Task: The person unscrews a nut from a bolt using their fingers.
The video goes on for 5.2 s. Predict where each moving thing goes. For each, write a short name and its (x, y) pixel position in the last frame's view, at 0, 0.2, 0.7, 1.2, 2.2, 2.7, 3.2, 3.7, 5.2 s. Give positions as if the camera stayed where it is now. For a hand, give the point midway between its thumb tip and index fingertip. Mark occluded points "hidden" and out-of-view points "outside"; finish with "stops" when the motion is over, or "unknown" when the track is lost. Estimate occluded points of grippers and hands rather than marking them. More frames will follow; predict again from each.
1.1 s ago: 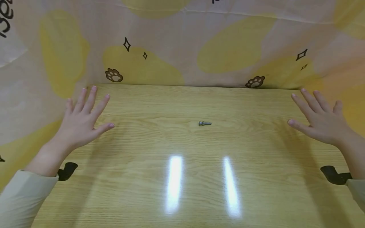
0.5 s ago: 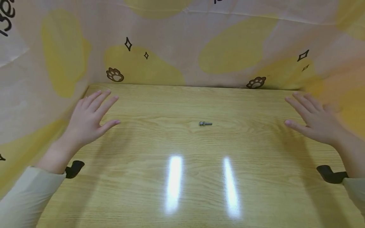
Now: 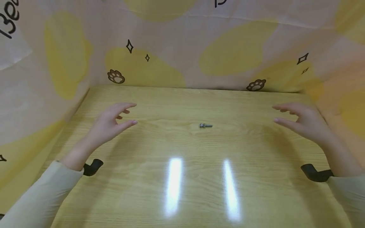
left hand: (134, 114) (145, 118) (165, 121) (181, 124) (198, 124) (200, 126) (201, 125) (202, 123) (200, 121)
right hand: (272, 115) (261, 116) (237, 119) (219, 123) (202, 125) (200, 126) (200, 125) (202, 121) (202, 120)

